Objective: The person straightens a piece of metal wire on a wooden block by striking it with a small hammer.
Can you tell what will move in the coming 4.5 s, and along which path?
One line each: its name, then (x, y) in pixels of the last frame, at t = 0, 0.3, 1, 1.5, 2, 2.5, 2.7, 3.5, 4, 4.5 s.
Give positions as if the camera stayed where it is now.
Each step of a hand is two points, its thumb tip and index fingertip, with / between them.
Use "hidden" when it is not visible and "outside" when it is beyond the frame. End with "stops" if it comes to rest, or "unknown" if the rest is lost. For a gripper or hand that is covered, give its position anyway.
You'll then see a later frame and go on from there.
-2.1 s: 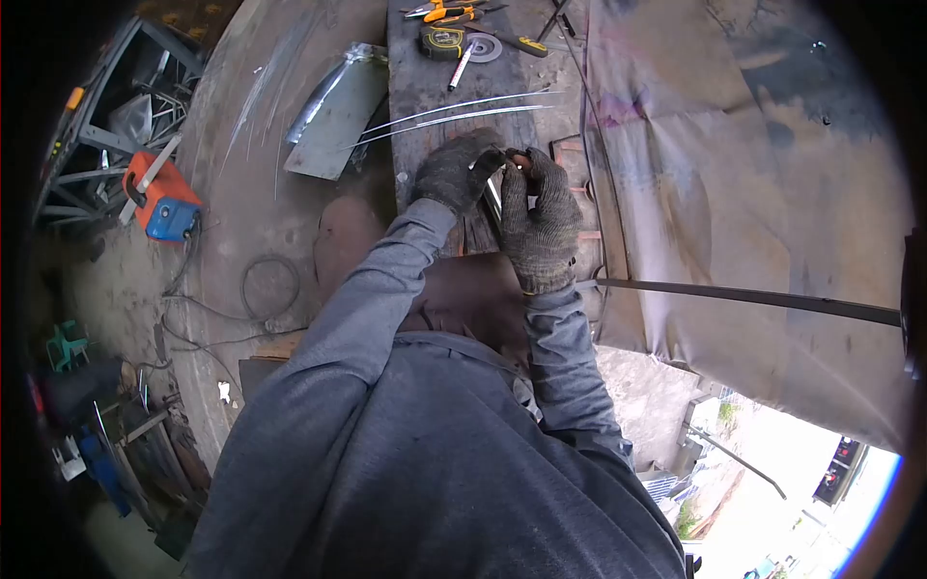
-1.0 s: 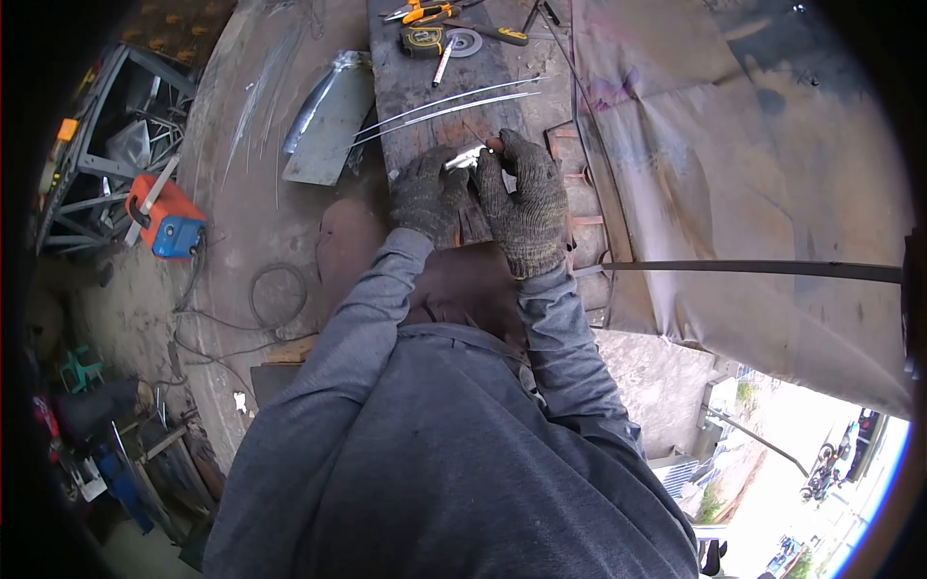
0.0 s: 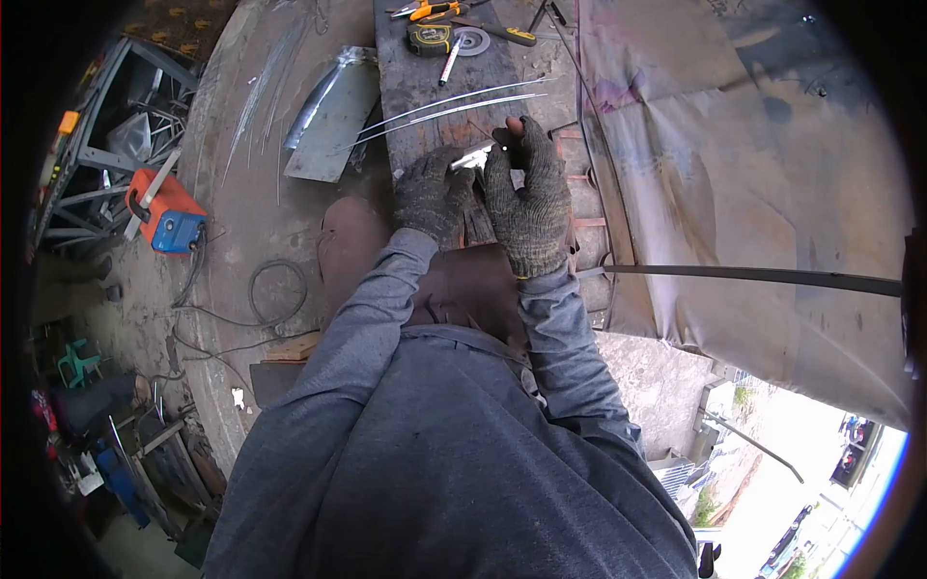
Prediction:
short metal wire: (481, 130) (482, 131) (539, 101) (461, 78) (460, 92) stops
short metal wire: hidden hidden hidden (452, 102) (452, 102) (452, 102) (481, 94) (436, 250) (442, 238) (442, 230)
left hand: (468, 174)/(457, 153) (467, 175)/(458, 154) (464, 181)/(452, 150) (463, 180)/(453, 148) (465, 180)/(453, 146) (463, 182)/(452, 148) (464, 182)/(453, 147) (445, 227)/(438, 203) (442, 215)/(438, 201) (439, 216)/(427, 189)
right hand: (499, 156)/(514, 124) (500, 153)/(523, 115) (585, 103)/(585, 98) (541, 78)/(547, 75) (515, 100)/(513, 91) (517, 100)/(508, 88) (529, 114)/(525, 99) (452, 297)/(447, 267) (461, 272)/(475, 243) (470, 256)/(482, 227)

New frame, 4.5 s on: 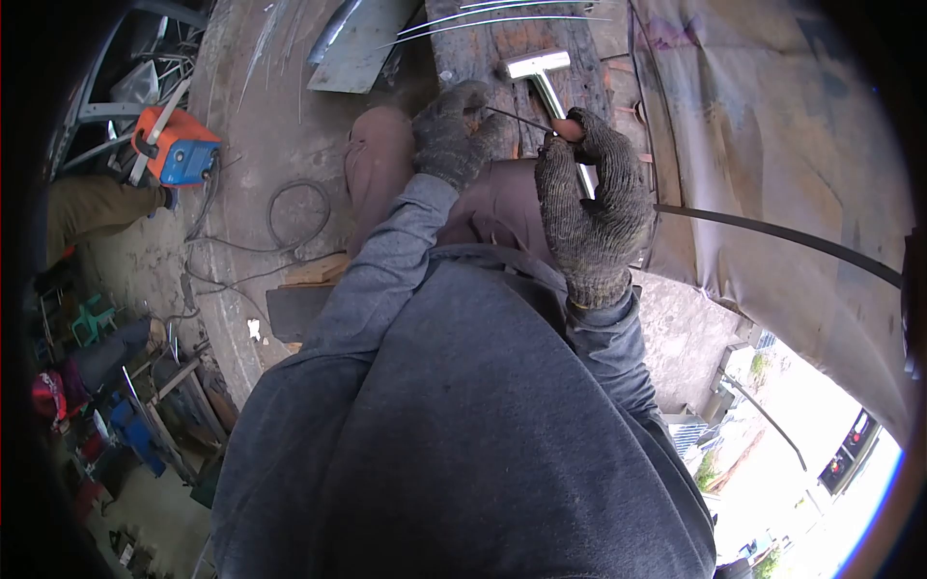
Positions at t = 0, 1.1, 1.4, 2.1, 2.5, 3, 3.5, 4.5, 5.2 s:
short metal wire: (520, 119) (518, 124) (519, 122) (540, 157) (541, 157) (552, 161) (527, 129) (534, 143) (540, 141)
left hand: (492, 122)/(480, 92) (495, 119)/(480, 92) (496, 120)/(481, 91) (538, 164)/(538, 133) (522, 158)/(539, 131) (525, 154)/(541, 133) (528, 145)/(521, 101) (542, 153)/(538, 117) (539, 148)/(527, 121)
right hand: (550, 154)/(569, 121) (531, 172)/(560, 136) (535, 170)/(567, 127) (538, 182)/(557, 155) (545, 185)/(556, 155) (557, 181)/(564, 147) (553, 164)/(564, 138) (542, 172)/(562, 145) (542, 156)/(559, 127)

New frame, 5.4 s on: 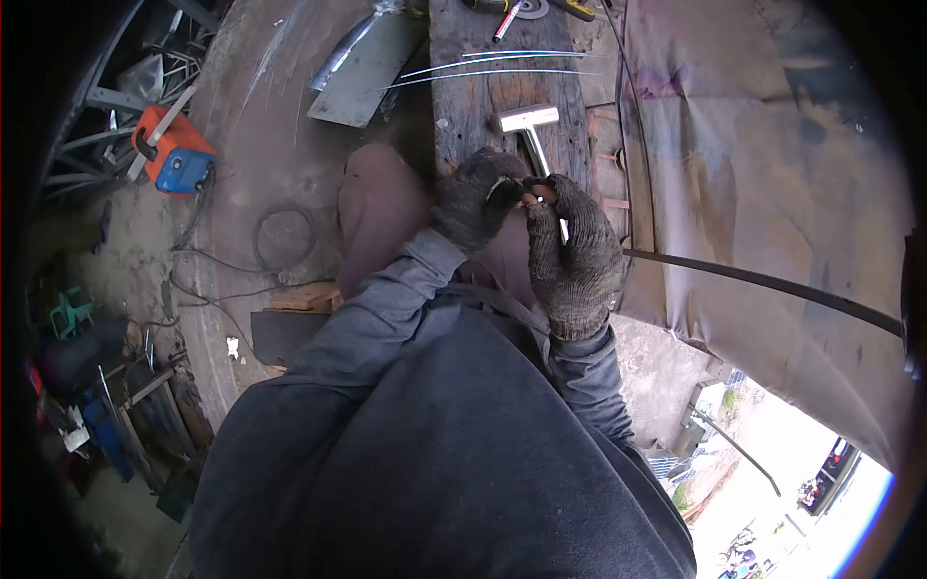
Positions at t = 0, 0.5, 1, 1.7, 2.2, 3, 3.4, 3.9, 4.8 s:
left hand: (521, 200)/(515, 164) (495, 194)/(478, 145) (539, 216)/(533, 172) (523, 200)/(528, 190) (490, 181)/(497, 155) (489, 180)/(479, 145) (527, 207)/(534, 175) (525, 208)/(526, 195) (493, 204)/(478, 154)
right hand: (532, 203)/(548, 186) (531, 228)/(558, 209) (529, 232)/(556, 209) (540, 222)/(560, 202) (531, 239)/(551, 221) (511, 234)/(531, 206) (516, 226)/(539, 202) (524, 219)/(543, 199) (532, 228)/(554, 202)

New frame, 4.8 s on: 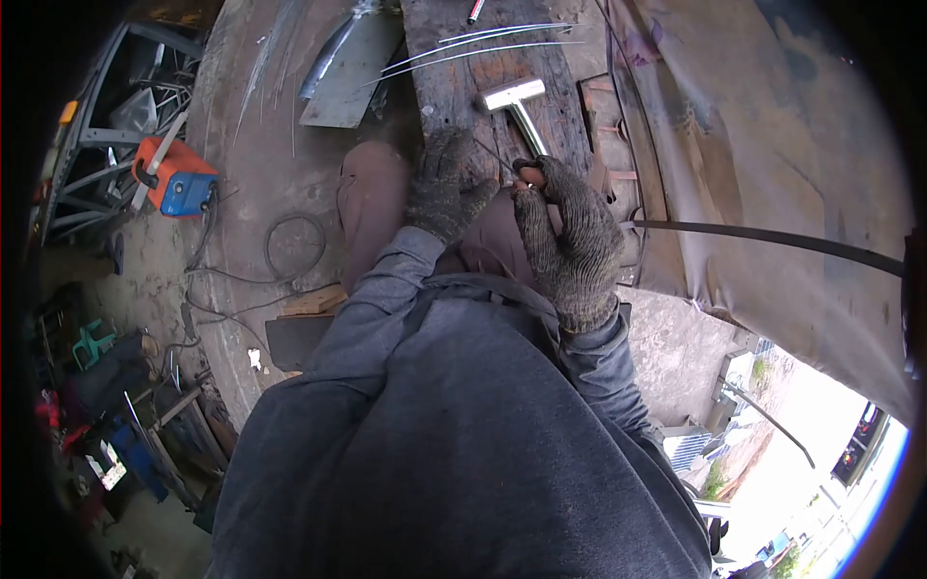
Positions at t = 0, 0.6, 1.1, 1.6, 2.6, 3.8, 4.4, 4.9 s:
small steel hammer: (530, 135) (530, 135) (530, 135) (530, 135) (530, 135) (534, 138) (530, 135) (537, 170)
short metal wire: (497, 158) (512, 172) (576, 38) (485, 18) (483, 21) hidden hidden hidden
long metal wire: (475, 52) (475, 52) (475, 52) (475, 52) (417, 34) (347, 65) (415, 87) (500, 148)
left hand: (489, 184)/(466, 135) (497, 163)/(501, 150) (460, 113)/(450, 96) (474, 120)/(462, 104) (473, 118)/(462, 103) (333, 39)/(332, 9) (421, 100)/(435, 64) (518, 268)/(522, 223)
right hand: (519, 197)/(537, 167) (518, 185)/(531, 153) (633, 40)/(621, 35) (546, 14)/(545, 14) (532, 39)/(526, 28) (569, 201)/(580, 178) (569, 200)/(577, 177) (552, 240)/(574, 211)

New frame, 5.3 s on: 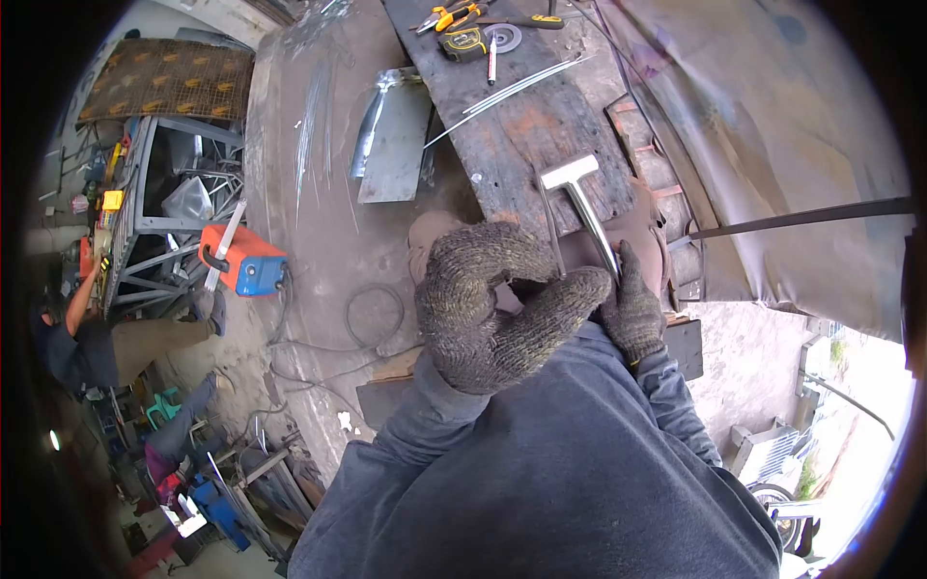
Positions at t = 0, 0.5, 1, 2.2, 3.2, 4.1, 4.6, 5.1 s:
small steel hammer: (587, 213) (586, 211) (588, 213) (581, 206) (591, 222) (573, 201) (569, 209) (561, 211)
long metal wire: (552, 232) (532, 223) (484, 263) (497, 214) (486, 259) (501, 257) stops
left hand: (597, 303)/(551, 250) (580, 324)/(569, 282) (471, 291)/(442, 271) (451, 287)/(450, 273) (442, 331)/(442, 324) (455, 328)/(451, 319) stops
right hand: (608, 278)/(623, 247) (605, 277)/(621, 246) (608, 277)/(622, 245) (591, 257)/(604, 233) (592, 254)/(600, 238) (573, 236)/(572, 229) (571, 246)/(572, 230) (562, 249)/(567, 224)

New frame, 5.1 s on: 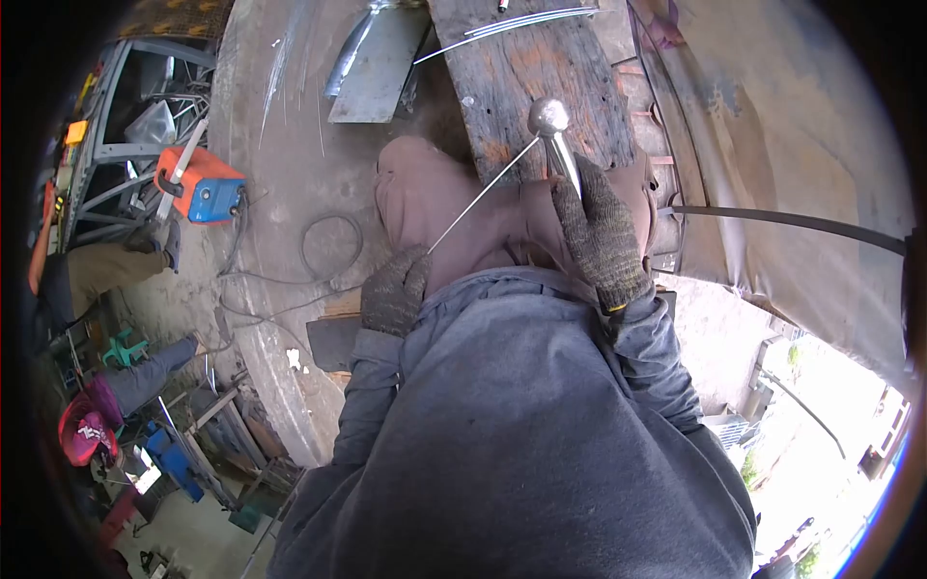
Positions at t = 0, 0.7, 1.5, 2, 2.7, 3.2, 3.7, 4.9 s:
small steel hammer: (559, 151) (559, 156) (560, 147) (553, 152) (554, 151) (572, 150) (538, 164) (535, 153)
left hand: (424, 264)/(419, 254) (427, 264)/(422, 253) (421, 274)/(416, 263) (419, 275)/(415, 265) (418, 275)/(415, 265) (414, 280)/(418, 264) (415, 290)/(424, 269) (410, 295)/(423, 271)
right hand: (562, 188)/(568, 163) (557, 201)/(561, 174) (560, 187)/(562, 172) (546, 193)/(555, 164) (558, 186)/(560, 165) (568, 178)/(573, 167) (541, 189)/(553, 159) (538, 188)/(542, 166)

